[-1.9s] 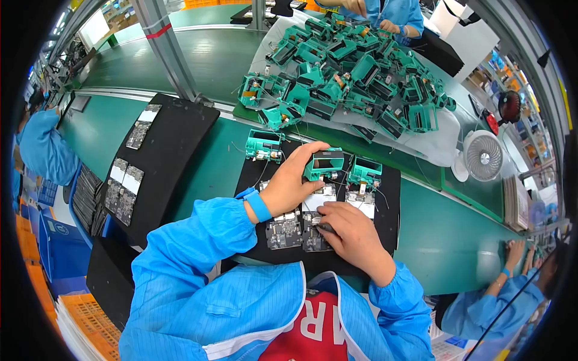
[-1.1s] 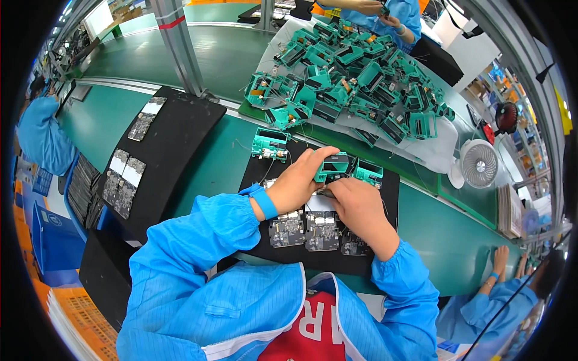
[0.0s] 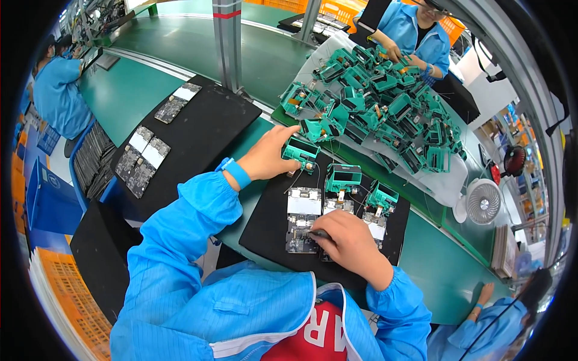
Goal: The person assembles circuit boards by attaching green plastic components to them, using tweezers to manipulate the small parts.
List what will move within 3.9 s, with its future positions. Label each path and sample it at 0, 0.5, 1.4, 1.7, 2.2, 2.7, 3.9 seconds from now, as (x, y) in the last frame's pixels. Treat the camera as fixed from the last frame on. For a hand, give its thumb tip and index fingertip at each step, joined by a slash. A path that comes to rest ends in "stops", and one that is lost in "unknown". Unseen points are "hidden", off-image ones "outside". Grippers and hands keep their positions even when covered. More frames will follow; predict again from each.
green plastic housing: (301, 152) (314, 160) (318, 171) (320, 173) (320, 175) (324, 177) (456, 263)
small black and green pressing tool: (319, 235) (309, 221) (306, 244) (308, 243) (319, 199) (312, 196) (406, 266)
left hand: (296, 165)/(298, 134) (312, 173)/(314, 138) (312, 188)/(324, 153) (313, 189)/(326, 155) (311, 190)/(327, 151) (308, 192)/(328, 156) (301, 182)/(291, 139)
right hand: (317, 239)/(317, 229) (309, 227)/(317, 216) (306, 250)/(308, 241) (307, 249)/(309, 239) (323, 207)/(323, 199) (320, 205)/(321, 200) (374, 284)/(393, 270)

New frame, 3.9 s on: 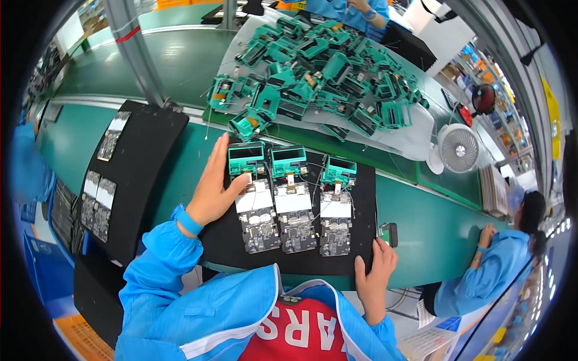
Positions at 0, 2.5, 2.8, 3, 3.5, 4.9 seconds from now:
black foam mat: (291, 212) (451, 242) stops
black foam mat: (131, 179) (131, 179) (131, 179) (133, 183) (128, 180) (292, 209)
circuit board with white label: (89, 199) (89, 199) (89, 199) (89, 199) (86, 204) (232, 187)
circuit board with white label: (103, 208) (103, 208) (103, 208) (103, 208) (100, 219) (258, 213)
circuit board with white label: (113, 135) (113, 135) (113, 135) (113, 135) (110, 140) (338, 217)
metal tweezers: (377, 219) (250, 152) (195, 124) (170, 112) (166, 115) (376, 225)
right hand: (358, 260)/(376, 242) (259, 163)/(246, 148) (181, 146)/(170, 133) (168, 121)/(168, 106) (165, 122)/(160, 114) (321, 256)/(324, 236)

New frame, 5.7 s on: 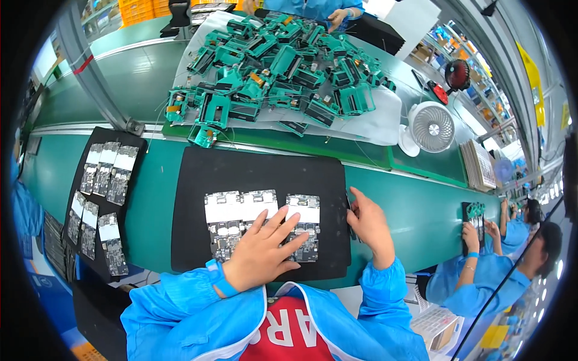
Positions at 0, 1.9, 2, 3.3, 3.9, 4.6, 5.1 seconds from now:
metal tweezers: (350, 209) (271, 208) (270, 208) (233, 205) (371, 186) hidden hidden
green plastic housing: (204, 135) (204, 135) (204, 135) (204, 135) (204, 135) (194, 116) (199, 164)
green plastic housing: (214, 110) (214, 110) (214, 110) (214, 110) (214, 110) (221, 95) (237, 167)
left hand: (296, 266)/(306, 236) (275, 262)/(272, 227) (275, 261)/(271, 228) (248, 261)/(238, 230) (220, 205)/(211, 176) (198, 126)/(185, 97) (194, 173)/(203, 140)
right hand: (350, 210)/(351, 193) (274, 213)/(280, 209) (272, 213)/(278, 209) (242, 215)/(239, 205) (370, 191)/(373, 180) (239, 103)/(241, 105) (225, 141)/(236, 151)

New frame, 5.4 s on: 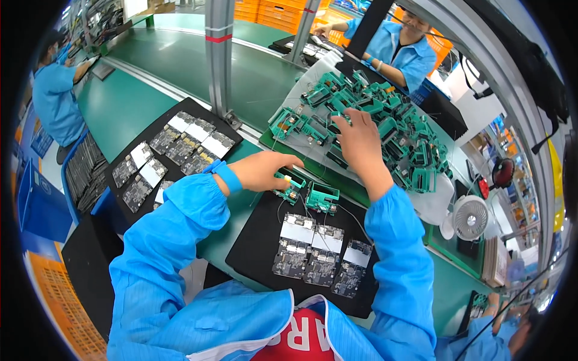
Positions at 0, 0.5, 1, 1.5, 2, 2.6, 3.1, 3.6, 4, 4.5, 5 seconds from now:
small black and green pressing tool: (393, 285) (393, 285) (393, 285) (402, 278) (392, 251) (353, 277) (355, 275) (363, 247) (363, 245) (365, 241) (359, 240)
green plastic housing: (322, 199) (322, 199) (322, 199) (322, 199) (322, 199) (322, 199) (322, 199) (322, 199) (322, 199) (319, 196) (353, 207)
green plastic housing: hidden (409, 146) (367, 215) (365, 218) (369, 219) (367, 226) (370, 232) (370, 231) (372, 231) (368, 220) (368, 220)
left hand: (287, 187)/(300, 164) (337, 172)/(348, 157) (366, 216)/(369, 197) (357, 225)/(371, 201) (365, 235)/(375, 205) (359, 243)/(375, 212) (359, 243)/(381, 218) (357, 239)/(381, 218) (350, 239)/(381, 219) (313, 206)/(319, 173) (344, 220)/(353, 190)
right hand: (340, 136)/(337, 124) (406, 141)/(411, 148) (408, 242)/(409, 237) (392, 280)/(397, 278) (381, 253)/(387, 248) (346, 282)/(352, 271) (346, 281)/(353, 270) (361, 254)/(364, 249) (364, 253)/(366, 247) (363, 248)/(368, 241) (349, 241)/(341, 232)

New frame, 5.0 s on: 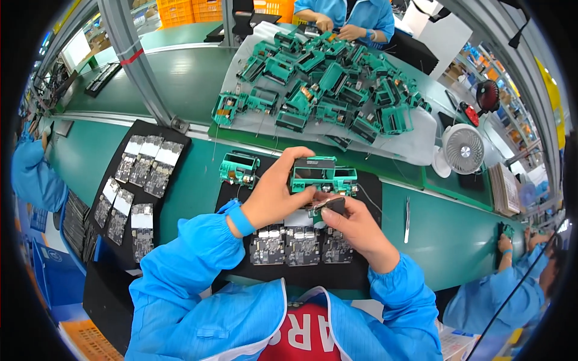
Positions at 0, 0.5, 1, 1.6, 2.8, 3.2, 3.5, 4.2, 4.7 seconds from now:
small black and green pressing tool: (330, 208) (313, 237) (307, 249) hidden hidden hidden hidden (273, 256) (274, 253)
green plastic housing: (239, 169) (239, 169) (239, 169) (239, 169) (239, 169) (223, 168) (219, 168) (259, 179) (265, 183)
green plastic housing: (313, 174) (306, 179) (304, 182) (309, 184) (295, 177) stops
left hand: (311, 191)/(310, 155) (302, 199)/(306, 163) (302, 201)/(305, 163) (298, 201)/(307, 168) (263, 170)/(264, 133) (210, 172)/(216, 145) (207, 177)/(214, 142) (263, 199)/(251, 161) (263, 204)/(258, 165)
right hand: (322, 212)/(313, 203) (324, 246)/(317, 232) (312, 254)/(304, 242) (315, 216)/(312, 208) (264, 250)/(264, 240) (260, 251)/(263, 245) (259, 251)/(266, 244) (279, 265)/(273, 252) (279, 261)/(275, 248)

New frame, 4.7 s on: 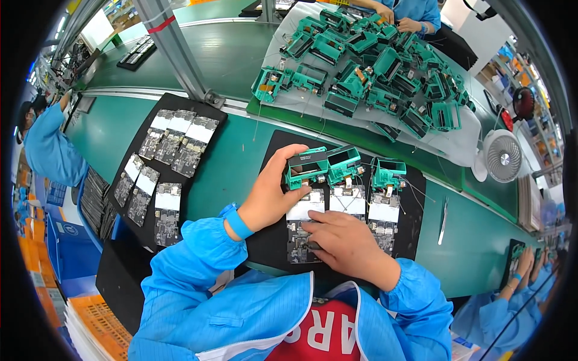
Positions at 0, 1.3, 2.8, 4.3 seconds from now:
small black and green pressing tool: (312, 245) hidden hidden (428, 248)
green plastic housing: (307, 168) (292, 166) (269, 189) (292, 163)
left hand: (304, 190)/(303, 148) (287, 181)/(291, 146) (255, 200)/(264, 163) (287, 181)/(279, 139)
right hand: (316, 252)/(314, 240) (299, 237)/(304, 224) (293, 214)/(299, 206) (413, 264)/(426, 247)

